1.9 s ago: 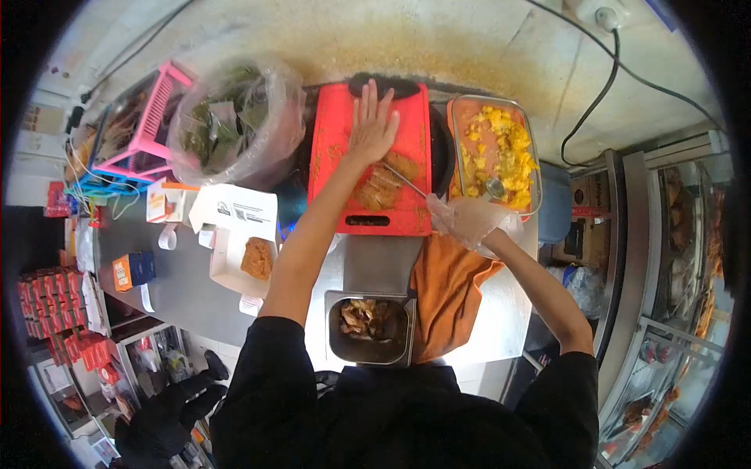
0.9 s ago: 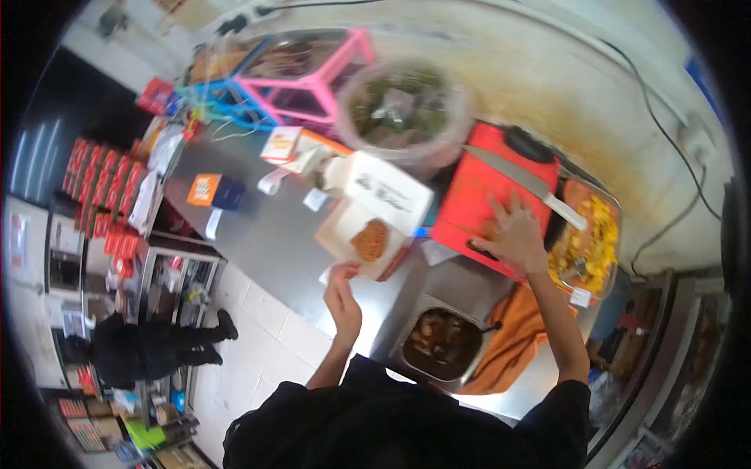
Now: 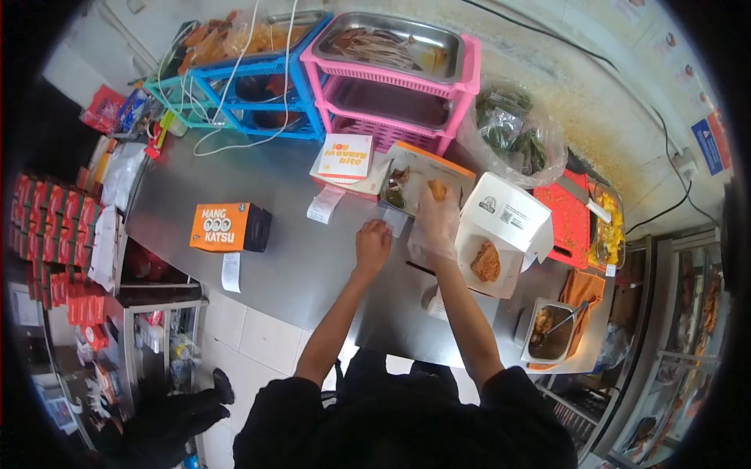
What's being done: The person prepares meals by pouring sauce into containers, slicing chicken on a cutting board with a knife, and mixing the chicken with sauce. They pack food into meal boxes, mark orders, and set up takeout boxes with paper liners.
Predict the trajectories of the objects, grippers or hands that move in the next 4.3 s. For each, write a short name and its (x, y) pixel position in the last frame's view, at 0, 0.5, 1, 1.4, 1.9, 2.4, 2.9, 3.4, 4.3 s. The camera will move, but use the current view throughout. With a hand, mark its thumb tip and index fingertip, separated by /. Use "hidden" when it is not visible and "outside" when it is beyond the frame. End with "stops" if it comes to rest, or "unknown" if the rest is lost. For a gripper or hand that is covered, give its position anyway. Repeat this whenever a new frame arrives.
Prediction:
sliced breaded chicken cutlet: (438, 190) (350, 292) stops
orange Mang Katsu meal box: (420, 185) (419, 190) (341, 271) (339, 250) (337, 276) (343, 277) stops
black pen: (420, 269) (420, 269) (420, 269) (420, 269) (420, 269) (420, 269) (420, 269) (420, 269) (363, 320)
left hand: (387, 232)/(386, 229) (392, 246)/(394, 228) (352, 330)/(349, 312) (350, 329)/(344, 311) (311, 291)/(290, 277) (305, 289)/(305, 268) (289, 263)/(302, 265) (311, 314)/(310, 312) (349, 345)/(346, 330)
right hand: (429, 187)/(435, 189) (410, 232)/(416, 226) (347, 313)/(345, 305) (347, 292)/(343, 283) (381, 263)/(384, 257) (385, 275)/(384, 261) (395, 265)/(400, 263) (426, 283)/(428, 275) (374, 337)/(373, 330)

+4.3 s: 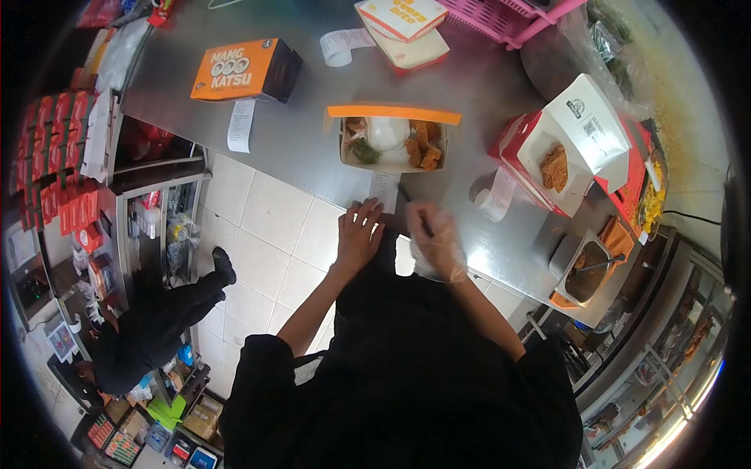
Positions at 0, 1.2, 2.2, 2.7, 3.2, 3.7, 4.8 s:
orange Mang Katsu meal box: (393, 138) (396, 140) (421, 149) hidden hidden hidden hidden
black pen: (406, 196) (486, 107) (486, 107) hidden hidden hidden hidden
white takeout box with green and orange sides: hidden hidden hidden outside (564, 465) outside outside
left hand: (380, 226)/(379, 207) (345, 131)/(346, 124) (441, 200)/(438, 186) (536, 372)/(541, 369) (551, 415)/(552, 411) (561, 440)/(566, 441) (563, 440)/(568, 440)
right hand: (417, 221)/(417, 211) (453, 135)/(452, 132) (524, 264)/(536, 237) (516, 438)/(517, 435) (562, 454)/(567, 456) outside outside

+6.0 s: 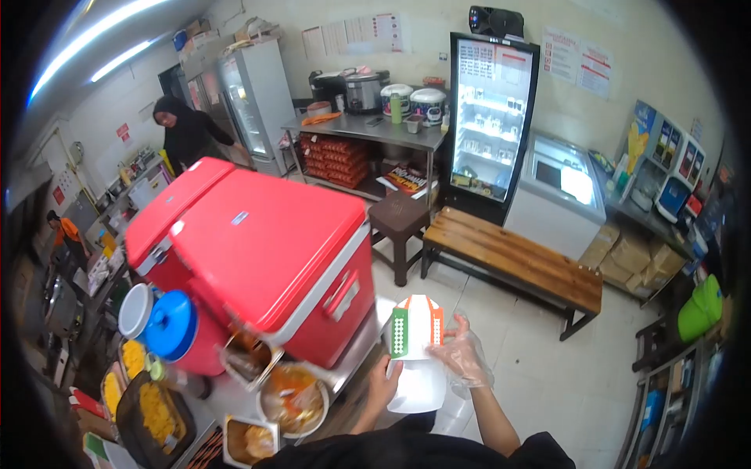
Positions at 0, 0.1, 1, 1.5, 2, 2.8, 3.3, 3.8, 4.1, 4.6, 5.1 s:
white takeout box with green and orange sides: (417, 352) (448, 308) (359, 178) (344, 119) (341, 103) (346, 112) (345, 111) (346, 107) (341, 118) (352, 139) (378, 187)
white paper liner sheet: hidden hidden (329, 74) (329, 74) (329, 74) (330, 71) (329, 71) (328, 58) (355, 70) (385, 93) (469, 171)
left hand: (403, 361)/(398, 359) (431, 322)/(426, 319) (328, 257)/(329, 265) (316, 138)/(314, 143) (316, 116)/(314, 118) (328, 77)/(331, 74) (329, 74)/(330, 74) (327, 61)/(327, 62) (328, 77)/(329, 77) (279, 102)/(276, 103) (419, 166)/(422, 171)
right hand: (433, 345)/(461, 315) (462, 316)/(485, 294) (360, 188)/(358, 189) (353, 127)/(354, 129) (350, 108)/(350, 110) (351, 114)/(352, 117) (350, 112)/(350, 115) (348, 112)/(351, 114) (339, 122)/(342, 125) (344, 140)/(347, 147) (364, 195)/(365, 206)

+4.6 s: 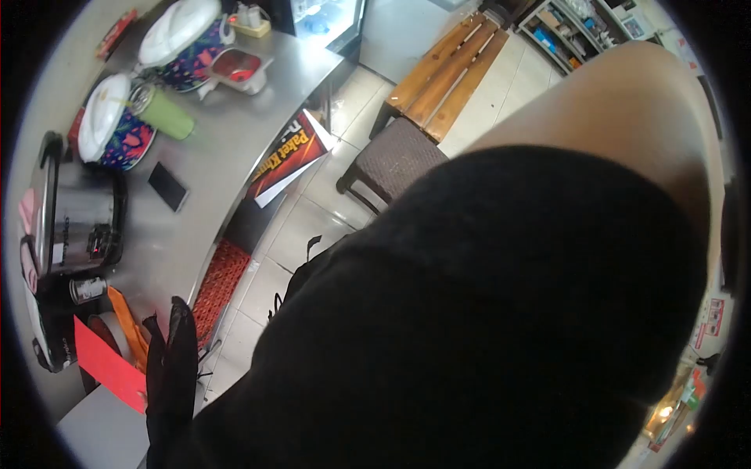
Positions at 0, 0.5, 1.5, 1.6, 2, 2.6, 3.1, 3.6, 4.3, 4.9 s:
white takeout box with green and orange sides: (479, 219) (610, 183) (616, 71) (614, 82) (642, 166) (676, 230) (668, 284) (657, 310) stops
white paper liner sheet: (617, 100) (652, 128) (601, 118) (598, 118) (587, 116) (627, 174) (661, 252) (673, 284) (677, 302) (669, 309)
left hand: (643, 374)/(647, 371) (662, 159)/(664, 161) (538, 98)/(531, 94) (548, 99)/(542, 95) (597, 118)/(593, 115) (633, 171)/(631, 172) (664, 256)/(663, 257) (675, 282)/(674, 283) (679, 300)/(677, 302) (672, 301)/(671, 301)
right hand: (506, 240)/(510, 233) (610, 203)/(608, 204) (623, 77)/(619, 73) (618, 86)/(613, 82) (641, 172)/(638, 174) (671, 239)/(670, 240) (661, 293)/(659, 293) (652, 317)/(650, 317) (654, 322)/(653, 322) (665, 321)/(664, 322)

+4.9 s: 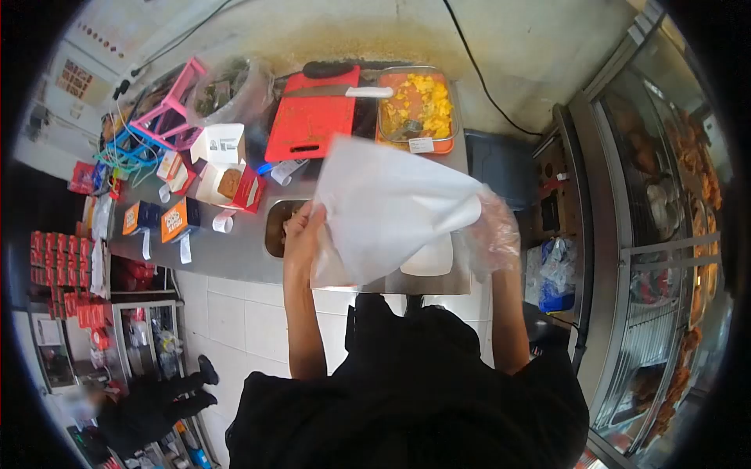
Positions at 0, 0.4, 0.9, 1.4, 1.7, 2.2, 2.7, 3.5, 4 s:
white paper liner sheet: (387, 209) (422, 220) (385, 218) (395, 238) (417, 257) (421, 256) (432, 261) (430, 266) (424, 246)
left hand: (326, 204)/(327, 196) (364, 244)/(369, 236) (360, 248)/(367, 247) (357, 255)/(365, 248) (368, 288)/(381, 266) (377, 281)/(378, 280) (384, 270)/(388, 274) (388, 266)/(390, 270) (380, 247)/(380, 242)
right hand: (474, 202)/(473, 190) (474, 233)/(492, 208) (442, 200)/(431, 144) (446, 216)/(440, 197) (466, 264)/(473, 244) (475, 267)/(475, 263) (473, 272)/(473, 271) (478, 267)/(477, 272) (472, 246)/(480, 248)

